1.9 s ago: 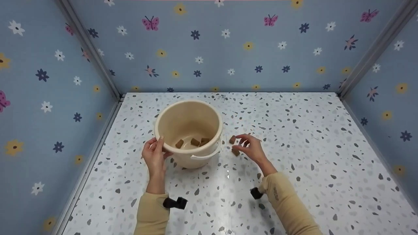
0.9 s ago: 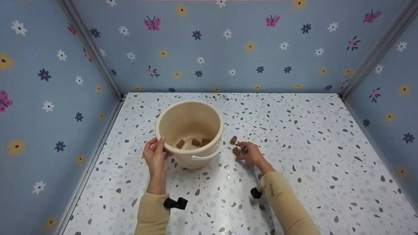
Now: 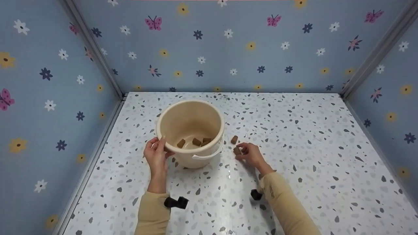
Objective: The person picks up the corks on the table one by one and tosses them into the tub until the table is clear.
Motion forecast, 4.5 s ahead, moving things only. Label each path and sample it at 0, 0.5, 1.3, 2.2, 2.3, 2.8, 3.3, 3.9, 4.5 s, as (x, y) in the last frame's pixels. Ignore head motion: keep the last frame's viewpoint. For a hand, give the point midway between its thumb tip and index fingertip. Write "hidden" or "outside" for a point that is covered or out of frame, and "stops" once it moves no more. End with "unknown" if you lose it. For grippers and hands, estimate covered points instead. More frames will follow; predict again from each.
brown cork: (237, 151) (239, 151) (239, 146) (233, 135) (230, 133) (219, 126) (211, 124) hidden hidden
right hand: (232, 149) (234, 148) (233, 144) (227, 132) (224, 130) (213, 124) (204, 121) (203, 119) (214, 114)

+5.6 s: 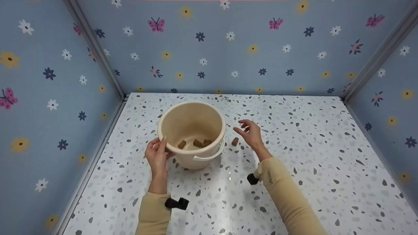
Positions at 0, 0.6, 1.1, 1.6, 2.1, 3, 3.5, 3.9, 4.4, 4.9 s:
brown cork: (235, 142) (235, 142) (235, 142) (235, 142) (235, 141) (240, 134) (243, 125) (238, 119) (226, 118) (216, 120)
right hand: (231, 122) (233, 131) (232, 137) (231, 140) (230, 139) (235, 132) (238, 123) (234, 117) (222, 115) (212, 118)

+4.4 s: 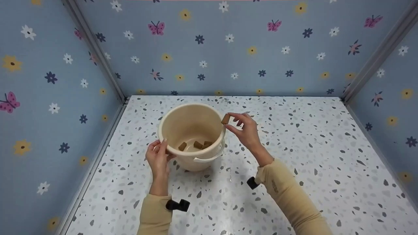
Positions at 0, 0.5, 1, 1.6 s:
brown cork: (226, 119) (216, 122) hidden hidden
right hand: (222, 117) (212, 120) (211, 122) (221, 123)

